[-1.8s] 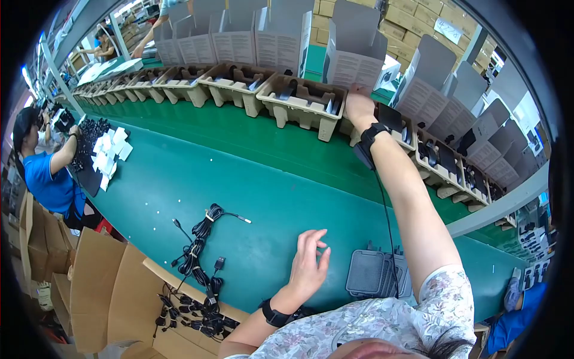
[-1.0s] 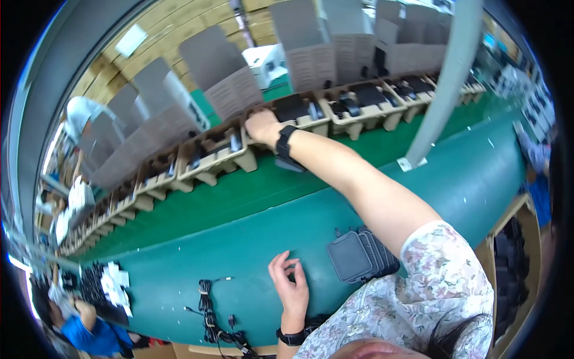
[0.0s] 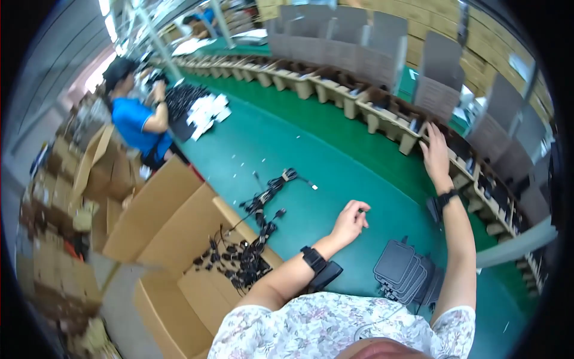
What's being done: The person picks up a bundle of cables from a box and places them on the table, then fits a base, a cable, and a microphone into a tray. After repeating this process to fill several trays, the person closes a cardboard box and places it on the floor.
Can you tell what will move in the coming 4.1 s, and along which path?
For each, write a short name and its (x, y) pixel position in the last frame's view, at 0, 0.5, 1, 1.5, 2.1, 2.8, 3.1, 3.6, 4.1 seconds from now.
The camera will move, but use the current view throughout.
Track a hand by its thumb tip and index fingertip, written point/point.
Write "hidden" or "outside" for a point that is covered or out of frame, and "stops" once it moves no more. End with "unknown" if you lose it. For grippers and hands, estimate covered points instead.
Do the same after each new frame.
large bunch of black cables: (237, 260) (237, 260) (237, 260) (256, 267) (264, 262) (264, 263) (234, 247) (250, 172) (296, 174)
left hand: (361, 213)/(365, 208) (356, 207)/(360, 200) (217, 247)/(206, 247) (248, 264)/(250, 272) (263, 262)/(279, 266) (257, 254)/(269, 256) (213, 244)/(227, 238) (207, 162)/(228, 148) (195, 187)/(196, 184)
right hand: (424, 143)/(429, 125) (402, 250)/(395, 231) (396, 252)/(389, 243) (371, 264)/(364, 261) (338, 277)/(333, 274) stops

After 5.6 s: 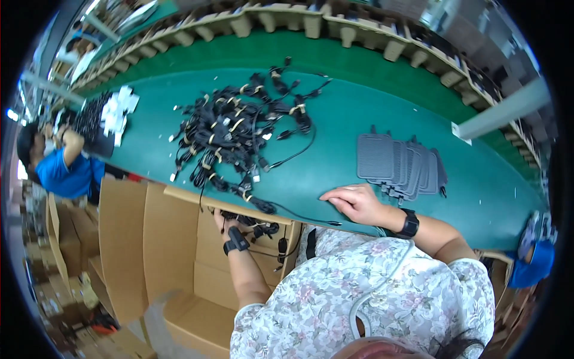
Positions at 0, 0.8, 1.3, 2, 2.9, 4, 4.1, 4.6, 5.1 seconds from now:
small bunch of black cables: (247, 223) (236, 131) (245, 130) hidden hidden hidden hidden hidden hidden
coiled black cable: (282, 249) (282, 249) (282, 249) (284, 247) (227, 277) hidden hidden hidden hidden
flat dark base plate: (375, 156) (375, 156) (375, 156) (375, 156) (375, 156) (382, 156) (394, 153) (426, 26) (412, 32)
left hand: (216, 202)/(222, 199) (190, 101)/(204, 92) (209, 122)/(179, 112) (292, 238)/(286, 229) (155, 190)/(185, 169) (324, 167)/(331, 145) (326, 168)/(330, 147) (325, 167)/(329, 147) (319, 161)/(325, 148)
right hand: (334, 199)/(327, 197) (364, 197)/(356, 193) (414, 165)/(408, 159) (397, 175)/(390, 171) (395, 176)/(386, 172) (376, 162)/(364, 141) (380, 158)/(371, 138) (432, 29)/(436, 31) (422, 35)/(430, 36)

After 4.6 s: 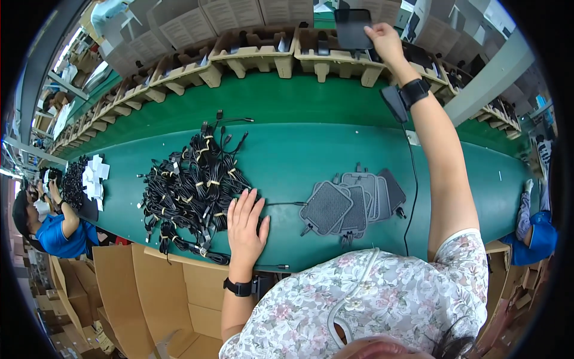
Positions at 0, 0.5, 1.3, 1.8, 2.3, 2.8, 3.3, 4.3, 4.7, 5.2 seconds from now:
flat dark base plate: (353, 29) (341, 40) (348, 51) stops
coiled black cable: hidden (227, 167) (220, 163) (253, 172) (317, 71) (335, 32) (334, 38) hidden hidden hidden
flat dark base plate: (326, 207) (326, 207) (326, 207) (326, 207) (326, 207) (326, 207) (326, 207) (314, 209) (308, 185) (318, 20)
left hand: (264, 218)/(262, 201) (257, 214)/(259, 201) (250, 213)/(250, 205) (233, 197)/(246, 182) (224, 220)/(212, 207) (227, 233)/(226, 223) (227, 233)/(225, 224) (225, 231)/(227, 223) (225, 233)/(229, 227) (228, 237)/(233, 231)
right hand: (361, 29)/(367, 30) (354, 39)/(364, 37) (221, 173)/(215, 168) (255, 190)/(252, 189) (323, 85)/(322, 69) (329, 38)/(336, 35) (336, 38)/(339, 32) (333, 216)/(307, 200) (326, 175)/(312, 163) (328, 0)/outside

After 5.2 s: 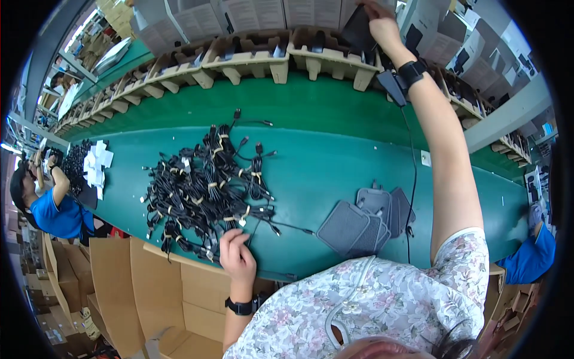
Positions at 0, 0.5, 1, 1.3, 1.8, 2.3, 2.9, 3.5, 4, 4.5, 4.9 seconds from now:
flat dark base plate: (359, 29) (355, 45) (355, 45) (355, 45) hidden hidden hidden hidden hidden hidden hidden
coiled black cable: (257, 177) (257, 177) (257, 177) (257, 177) (257, 177) (279, 176) (285, 166) (298, 237) (323, 61) (353, 27) (355, 35)
left hand: (238, 243)/(245, 238) (239, 245)/(245, 240) (239, 244)/(246, 238) (241, 244)/(248, 238) (243, 242)/(247, 238) (244, 239)/(248, 234) (283, 201)/(279, 179) (295, 218)/(311, 227) (256, 226)/(256, 218) (253, 228)/(259, 225) (254, 227)/(259, 223)
right hand: (369, 10)/(366, 5) (363, 32)/(363, 23) (389, 51)/(395, 49) (396, 58)/(397, 50) (338, 72)/(327, 66) (292, 176)/(276, 167) (297, 196)/(277, 173) (311, 227)/(282, 222) (335, 64)/(330, 51) (347, 25)/(350, 23) (348, 36)/(355, 33)

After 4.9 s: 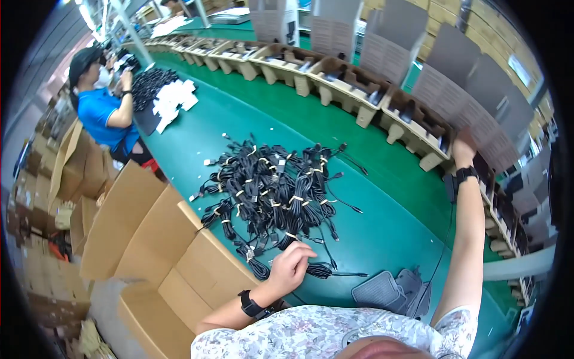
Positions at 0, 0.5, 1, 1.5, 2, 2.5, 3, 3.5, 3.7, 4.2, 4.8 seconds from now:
flat dark base plate: (375, 293) (375, 293) (375, 293) (375, 293) (375, 293) (379, 287) (413, 238) (461, 139) (460, 144) hidden hidden
coiled black cable: hidden hidden hidden hidden hidden hidden (317, 161) (317, 161) (317, 161) (317, 161) (354, 192)
left hand: (304, 255)/(312, 255) (305, 251)/(312, 252) (303, 251)/(311, 253) (299, 244)/(307, 247) (301, 247)/(308, 250) (301, 247)/(308, 251) (301, 251)/(308, 254) (301, 253)/(310, 256) (305, 253)/(314, 253) (309, 251)/(316, 251) (316, 246)/(323, 246)
right hand: (457, 130)/(462, 130) (459, 141)/(460, 135) (458, 142)/(459, 137) (449, 209)/(451, 191) (378, 316)/(379, 285) (376, 310)/(378, 266) (420, 219)/(422, 205) (470, 133)/(475, 135) (471, 136)/(474, 136) (325, 193)/(306, 184) (350, 220)/(354, 205)

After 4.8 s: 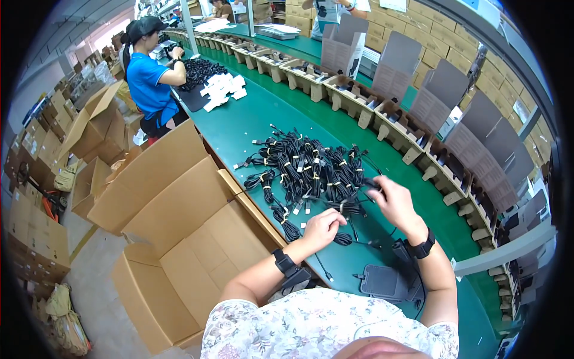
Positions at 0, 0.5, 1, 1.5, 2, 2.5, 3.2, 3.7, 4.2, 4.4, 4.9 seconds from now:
coiled black cable: (371, 185) (370, 193) (391, 206) (367, 248) (454, 162) hidden hidden hidden hidden hidden hidden
flat dark base plate: (380, 280) (380, 280) (380, 280) (380, 280) (380, 280) (380, 280) (380, 280) (380, 280) (373, 274) (379, 250) (407, 176)
left hand: (338, 222)/(344, 222) (382, 233)/(389, 238) (370, 245)/(369, 241) (356, 240)/(361, 235) (328, 229)/(334, 226) (325, 229)/(330, 226) (324, 228)/(328, 225) (323, 224)/(328, 220) (329, 223)/(333, 216) (353, 244)/(368, 230) (354, 252)/(358, 225)
right hand: (371, 197)/(374, 186) (373, 197)/(374, 193) (400, 209)/(389, 205) (373, 255)/(375, 242) (452, 161)/(458, 159) (448, 159)/(451, 162) (447, 164)/(448, 163) (435, 173)/(438, 168) (376, 276)/(382, 260) (378, 256)/(379, 240) (418, 185)/(421, 180)

